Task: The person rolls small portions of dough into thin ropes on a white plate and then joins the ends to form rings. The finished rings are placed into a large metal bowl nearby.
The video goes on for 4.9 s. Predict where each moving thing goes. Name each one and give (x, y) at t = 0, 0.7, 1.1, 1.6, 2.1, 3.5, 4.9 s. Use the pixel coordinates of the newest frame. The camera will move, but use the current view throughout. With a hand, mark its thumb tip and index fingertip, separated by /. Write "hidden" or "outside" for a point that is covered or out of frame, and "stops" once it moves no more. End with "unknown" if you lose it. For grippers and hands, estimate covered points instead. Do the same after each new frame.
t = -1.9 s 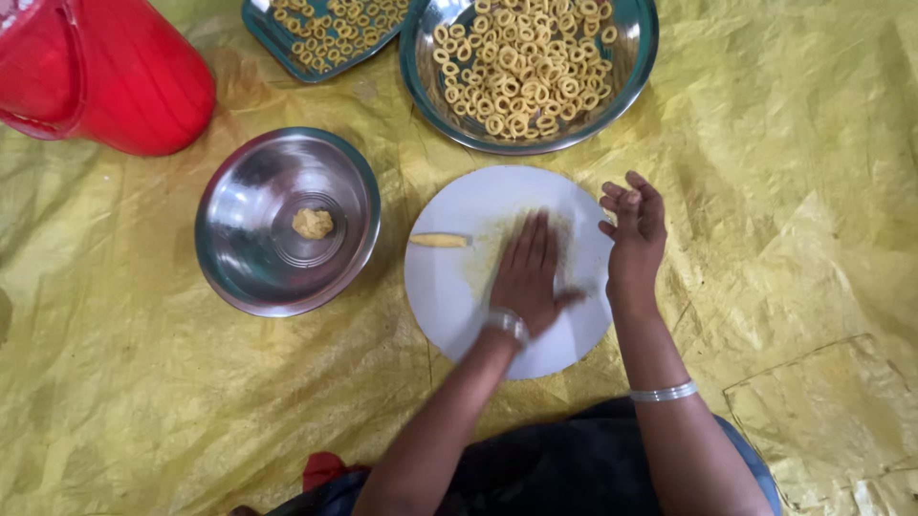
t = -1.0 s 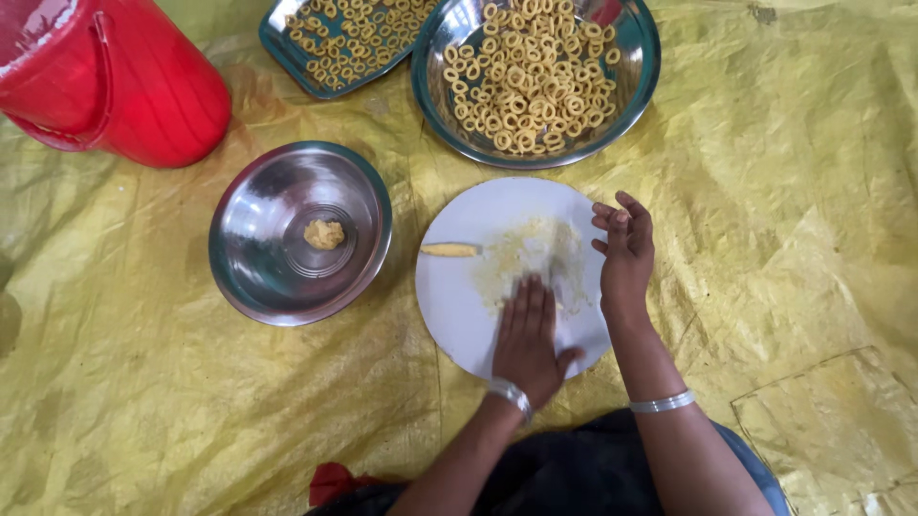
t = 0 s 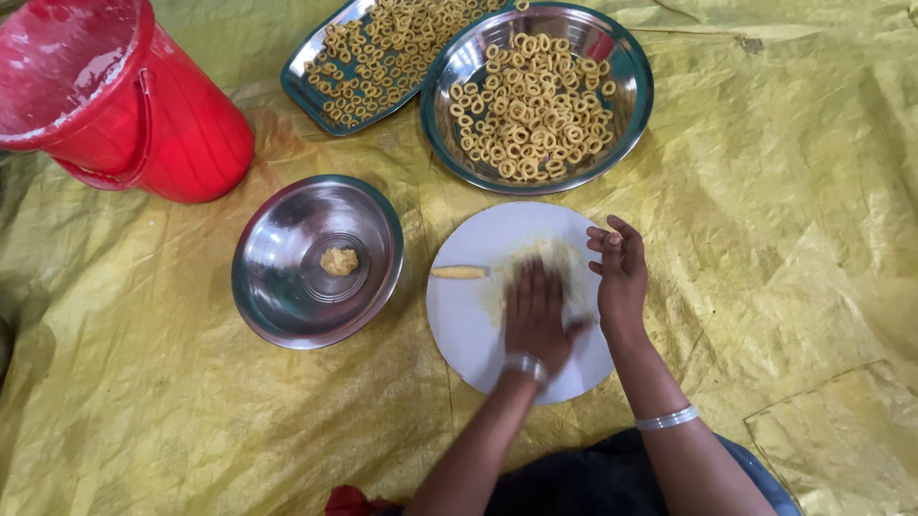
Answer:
short thick dough log: (458, 272) (458, 272) (458, 272) (458, 272) (458, 272) (466, 278) (500, 226)
thin dough rope: hidden hidden hidden (514, 284) (547, 348) (542, 293) (555, 288)
left hand: (591, 320)/(553, 266) (592, 350)/(565, 291) (592, 287)/(574, 237) (603, 255)/(575, 203) (592, 378)/(564, 314) (478, 282)/(473, 253) (576, 305)/(545, 246)
right hand: (612, 235)/(609, 223) (618, 230)/(612, 219) (622, 231)/(613, 221) (659, 228)/(648, 219) (659, 233)/(645, 222) (647, 231)/(635, 222) (651, 232)/(630, 224)

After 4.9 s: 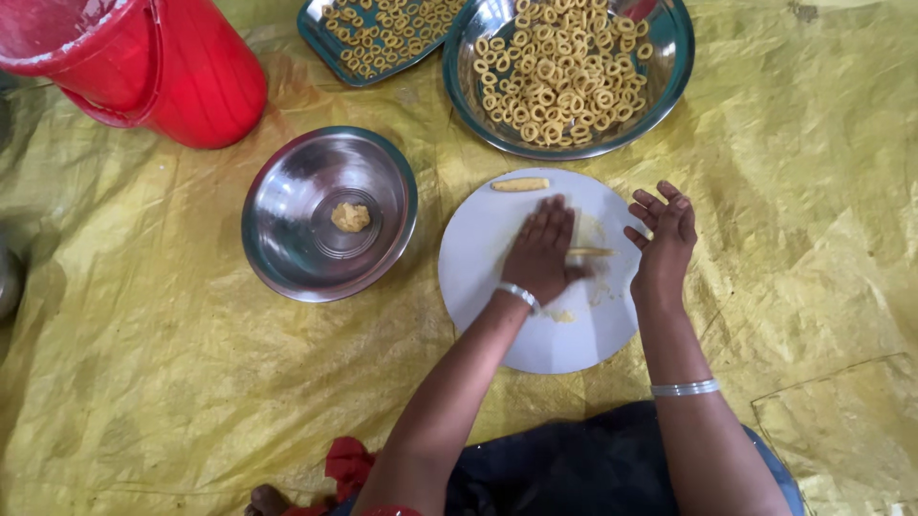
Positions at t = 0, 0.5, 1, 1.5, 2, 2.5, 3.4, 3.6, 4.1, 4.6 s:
thin dough rope: (572, 252) (580, 258) (565, 299) (543, 278) (528, 279) (528, 243) (551, 297) (550, 278) (547, 317) (568, 259)
left hand: (593, 271)/(565, 208) (593, 278)/(577, 217) (543, 326)/(534, 285) (556, 281)/(534, 223) (620, 305)/(604, 238) (634, 221)/(609, 152) (615, 311)/(581, 241) (599, 262)/(567, 196) (602, 336)/(572, 267) (582, 225)/(553, 165)
right hand: (681, 196)/(658, 188) (674, 197)/(651, 188) (657, 197)/(647, 188) (634, 202)/(636, 190) (659, 206)/(669, 191) (702, 205)/(728, 196) (648, 211)/(702, 194) (654, 207)/(702, 194) (660, 204)/(701, 193) (668, 204)/(704, 193)

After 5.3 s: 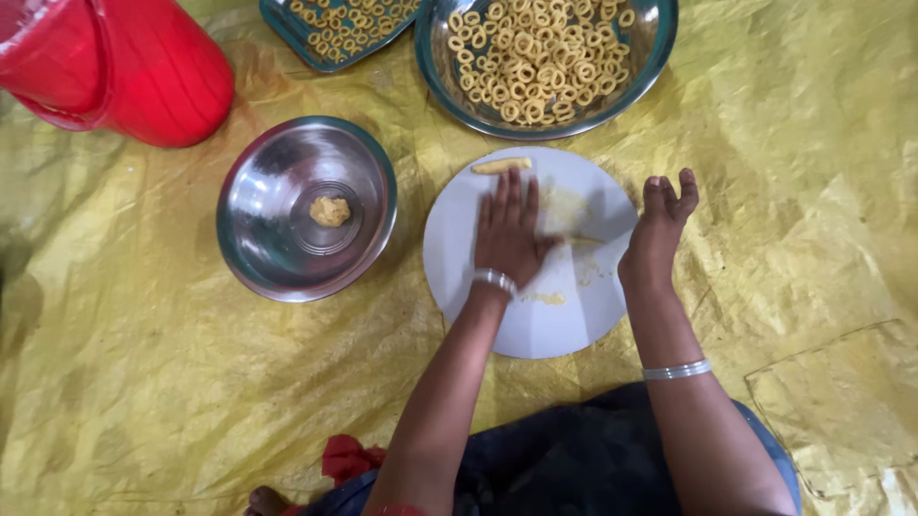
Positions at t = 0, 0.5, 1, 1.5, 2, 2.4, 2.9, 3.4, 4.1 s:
thin dough rope: (561, 239) (543, 254) (544, 287) (551, 260) (539, 246) (534, 286) (529, 258) (532, 242) (531, 241)
left hand: (564, 236)/(530, 176) (555, 271)/(525, 212) (560, 353)/(538, 282) (567, 294)/(543, 230) (540, 244)/(509, 186) (510, 338)/(478, 276) (515, 284)/(474, 230) (598, 261)/(570, 204) (597, 267)/(578, 206)
right hand: (655, 184)/(685, 173) (647, 188)/(675, 177) (646, 187)/(674, 174) stops

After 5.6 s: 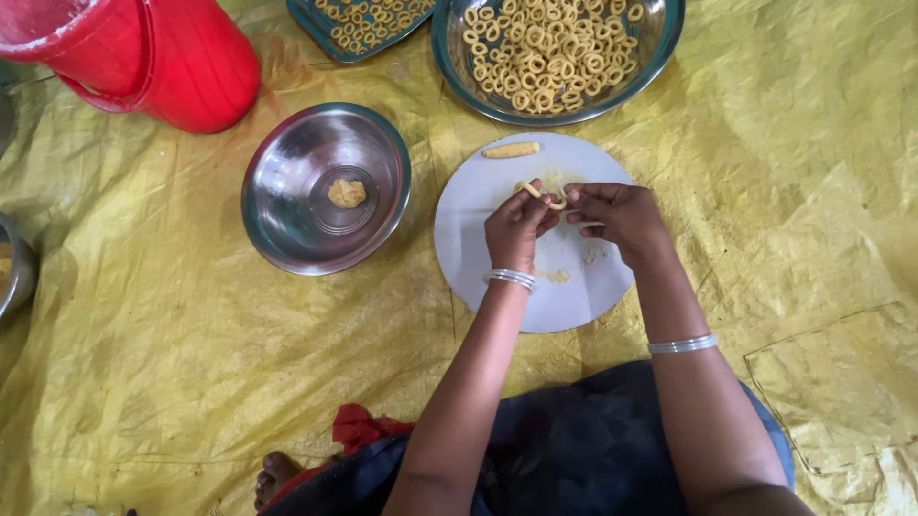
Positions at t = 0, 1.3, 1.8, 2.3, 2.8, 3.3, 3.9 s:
left hand: (545, 199)/(539, 184) (544, 225)/(518, 196) (539, 232)/(519, 188) (533, 217)/(536, 206) (531, 162)/(521, 169) (532, 192)/(536, 208) (521, 197)/(523, 192)
right hand: (577, 198)/(572, 196) (561, 219)/(547, 203) (551, 235)/(542, 221) (564, 213)/(559, 203) (557, 221)/(553, 214) (562, 213)/(560, 203) (566, 198)/(561, 188)

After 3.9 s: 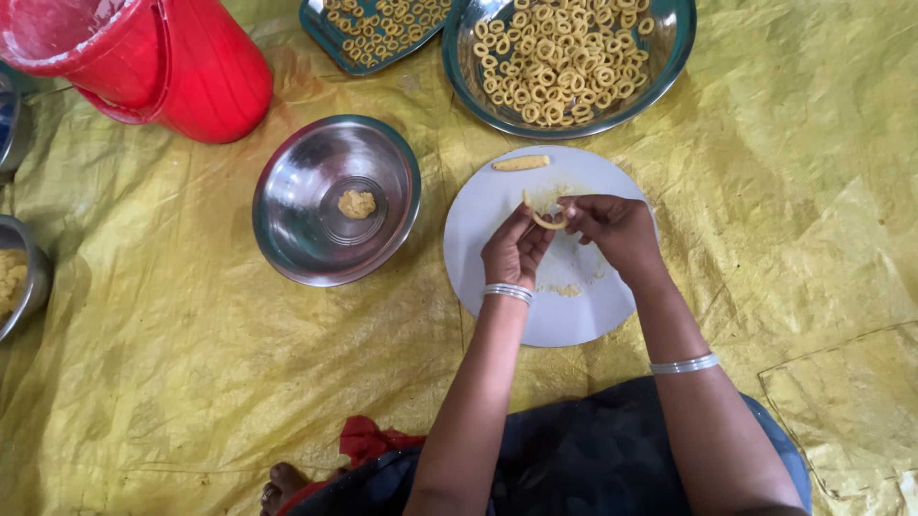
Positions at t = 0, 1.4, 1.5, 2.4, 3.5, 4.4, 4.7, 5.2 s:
thin dough rope: (548, 224) (559, 225) (560, 228) (555, 230) (582, 231) (583, 224) (566, 225) hidden
left hand: (525, 210)/(527, 205) (547, 228)/(535, 189) (548, 228)/(534, 193) (547, 240)/(525, 204) (540, 235)/(543, 214) (548, 118)/(541, 134) (573, 252)/(571, 232) (571, 260)/(546, 203)
right hand: (569, 212)/(565, 202) (558, 229)/(558, 214) (560, 229)/(557, 215) (558, 237)/(551, 234) (588, 201)/(575, 215) (589, 213)/(584, 205) (578, 226)/(580, 209) (636, 184)/(656, 161)

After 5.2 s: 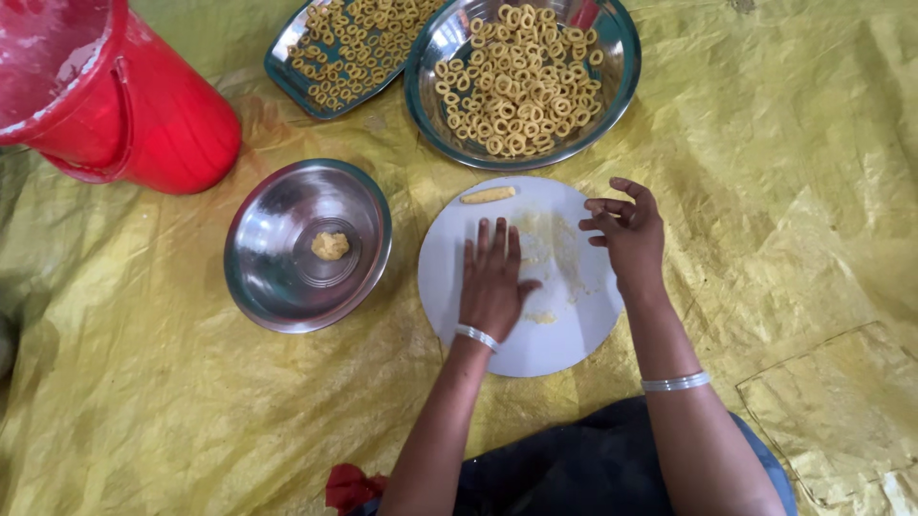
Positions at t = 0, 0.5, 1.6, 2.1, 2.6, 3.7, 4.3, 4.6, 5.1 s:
thin dough rope: hidden hidden hidden hidden (523, 298) (504, 264) (507, 270) (513, 288) (516, 291)
left hand: (544, 284)/(515, 231) (581, 282)/(521, 238) (580, 221)/(535, 169) (587, 252)/(560, 190) (435, 265)/(401, 230) (493, 258)/(501, 256) (501, 268)/(497, 246) (505, 279)/(500, 253) (507, 286)/(507, 262)
right hand: (598, 209)/(614, 185) (597, 208)/(618, 183) (608, 210)/(630, 184) (603, 214)/(626, 187) (528, 265)/(525, 252) (516, 262)/(516, 251) (513, 262)/(511, 249) (514, 269)/(505, 257) (527, 258)/(522, 264)

